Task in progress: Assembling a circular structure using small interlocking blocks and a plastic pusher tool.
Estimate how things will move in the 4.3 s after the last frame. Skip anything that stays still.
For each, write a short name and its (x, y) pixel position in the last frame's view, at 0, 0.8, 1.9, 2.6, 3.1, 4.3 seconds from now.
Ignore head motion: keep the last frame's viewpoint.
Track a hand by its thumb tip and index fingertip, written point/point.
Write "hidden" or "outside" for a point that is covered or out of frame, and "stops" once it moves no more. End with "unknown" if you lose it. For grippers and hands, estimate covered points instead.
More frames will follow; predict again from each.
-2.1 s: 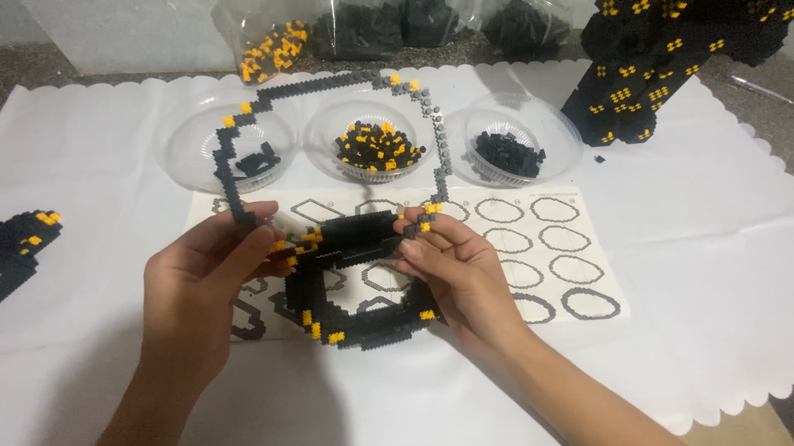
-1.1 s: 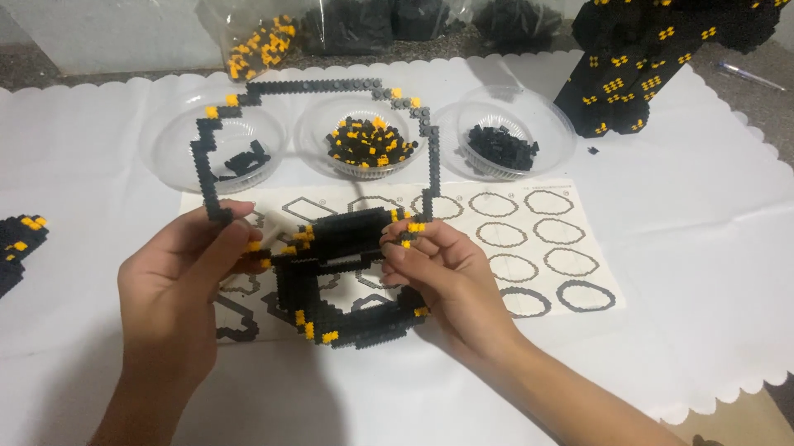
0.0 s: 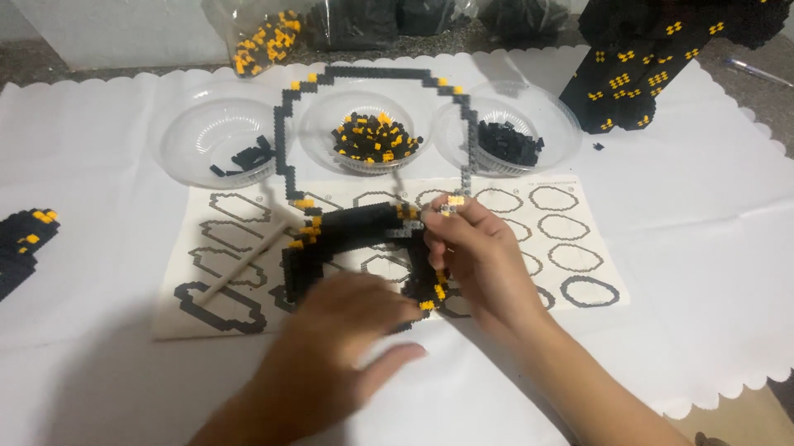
thin black and yellow block ring: (376, 151) (369, 264) (368, 265) (369, 264) (364, 266) (371, 247)
left hand: (424, 350)/(412, 317) (299, 266)/(298, 232) (297, 259)/(295, 238) (300, 256)/(300, 240) (246, 282)/(257, 274) (298, 264)/(296, 240)
right hand: (426, 217)/(431, 213) (429, 302)/(450, 292) (442, 296)/(444, 285) (438, 286)/(419, 319) (398, 315)/(365, 347) (426, 314)/(410, 320)

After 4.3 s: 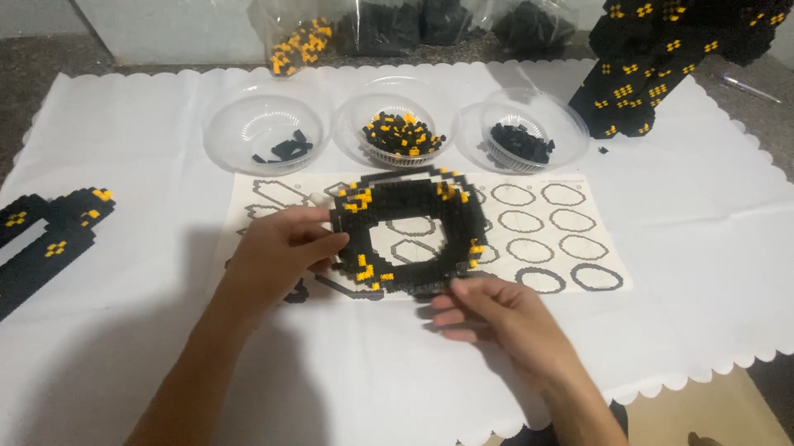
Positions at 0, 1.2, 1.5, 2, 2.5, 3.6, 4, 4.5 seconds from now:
left hand: (346, 240)/(341, 220) (345, 234)/(343, 217) (344, 234)/(341, 218) (352, 231)/(342, 213) (355, 234)/(345, 209) (344, 231)/(337, 207) (352, 232)/(342, 209) (339, 216)/(336, 197)
right hand: (456, 288)/(440, 295) (439, 276)/(418, 304) (436, 280)/(418, 305) (476, 261)/(456, 292) (471, 209)/(474, 199) (462, 209)/(461, 186) stops

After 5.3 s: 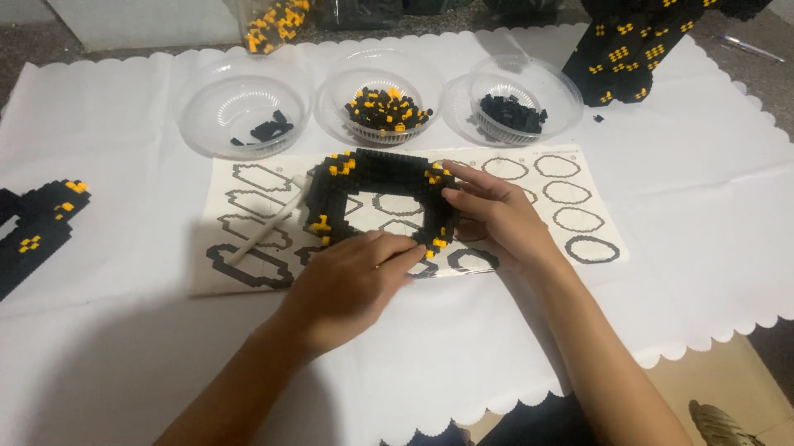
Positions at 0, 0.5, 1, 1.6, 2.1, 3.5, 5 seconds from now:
thin black and yellow block ring: (380, 201) (382, 202) (379, 202) (378, 202) (380, 202) (395, 194) (395, 194)
thick black and yellow block ring: (380, 207) (382, 208) (379, 208) (378, 208) (380, 207) (396, 201) (396, 201)
white T-shaped plastic pusher tool: (272, 223) (272, 223) (272, 223) (272, 223) (272, 223) (286, 194) (393, 248)
left hand: (404, 275)/(417, 255) (390, 271)/(403, 234) (378, 267)/(385, 253) (374, 268)/(386, 256) (376, 267)/(387, 253) (273, 226)/(285, 233) (345, 297)/(375, 244)
right hand: (444, 198)/(445, 171) (443, 198)/(441, 169) (442, 194)/(442, 164) (432, 183)/(434, 158) (438, 181)/(440, 159) (411, 269)/(387, 262) (417, 276)/(394, 264)

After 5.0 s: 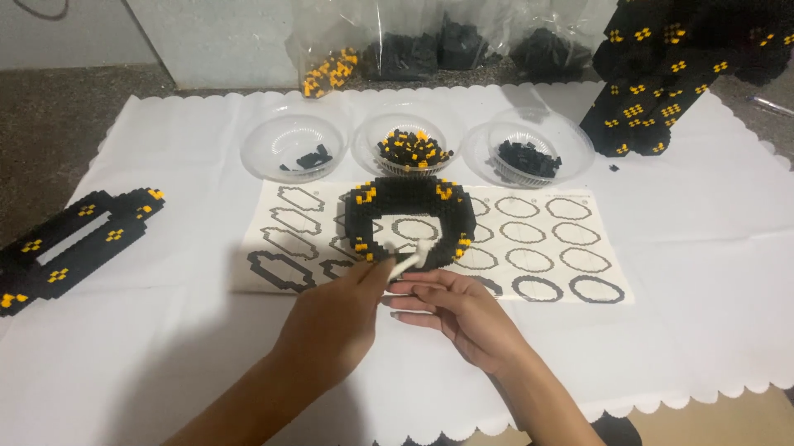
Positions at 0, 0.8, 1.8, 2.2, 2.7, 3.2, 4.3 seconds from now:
thick black and yellow block ring: (409, 224) (409, 224) (417, 237) (416, 241) (414, 249) stops
white T-shaped plastic pusher tool: (402, 265) (257, 291) (274, 260) stops
left hand: (356, 305)/(387, 261) (337, 265)/(357, 239) (411, 256)/(412, 240) (411, 259)/(410, 244) (396, 260)/(399, 236) (392, 266)/(400, 248) (416, 289)/(413, 268)
right hand: (421, 292)/(403, 280) (448, 292)/(442, 290) (433, 261)/(434, 243) (433, 266)/(431, 250) (453, 261)/(448, 247) (448, 273)/(438, 248) (406, 299)/(422, 268)

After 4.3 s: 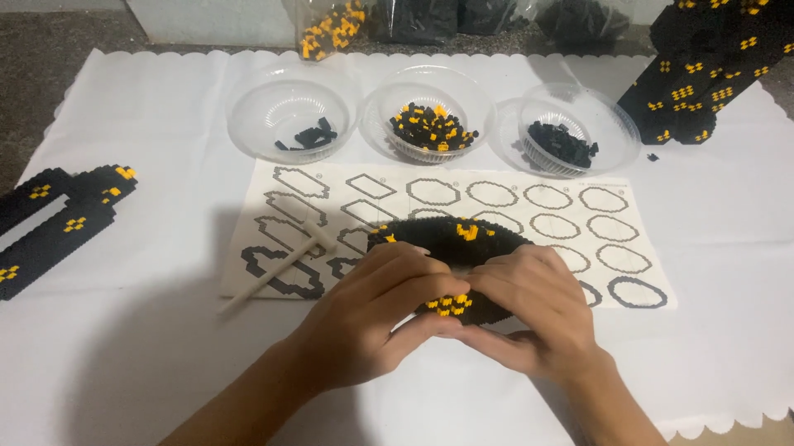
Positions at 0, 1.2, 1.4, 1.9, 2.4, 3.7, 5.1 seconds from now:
thick black and yellow block ring: (452, 268) (463, 280) (460, 275) (457, 278) (455, 275) (468, 290) (464, 279)
left hand: (459, 317)/(460, 292) (468, 322)/(464, 290) (467, 317)/(465, 289) (462, 315)/(468, 294) (458, 310)/(470, 298) (464, 323)/(455, 312) (464, 317)/(445, 292)
right hand: (444, 325)/(464, 286) (484, 334)/(489, 285) (483, 333)/(489, 289) (465, 352)/(521, 297) (462, 349)/(514, 299) (498, 347)/(506, 289) (483, 332)/(499, 289)

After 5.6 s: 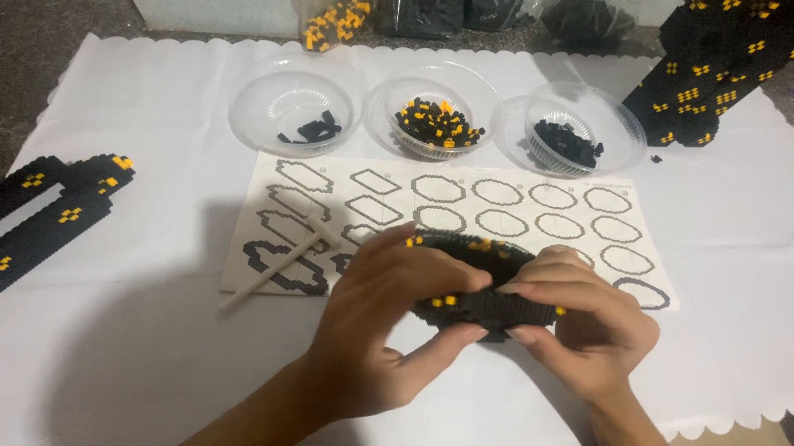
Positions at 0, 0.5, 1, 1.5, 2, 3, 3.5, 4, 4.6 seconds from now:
thick black and yellow block ring: (484, 282) (478, 294) (479, 295) (476, 301) (471, 309) (469, 315) (489, 317) (480, 321) (493, 317)
left hand: (477, 318)/(470, 287) (480, 333)/(477, 306) (482, 330)/(478, 336) (491, 342)/(472, 314) (472, 331)/(461, 293) (490, 355)/(490, 331) (481, 334)/(469, 305) (480, 335)/(476, 336) (495, 350)/(476, 306)
right hand: (515, 328)/(523, 293) (511, 349)/(518, 292) (505, 354)/(517, 308) (522, 350)/(526, 303) (551, 351)/(551, 303) (543, 362)/(531, 320) (579, 353)/(567, 310) (572, 363)/(557, 324) (594, 374)/(577, 294)

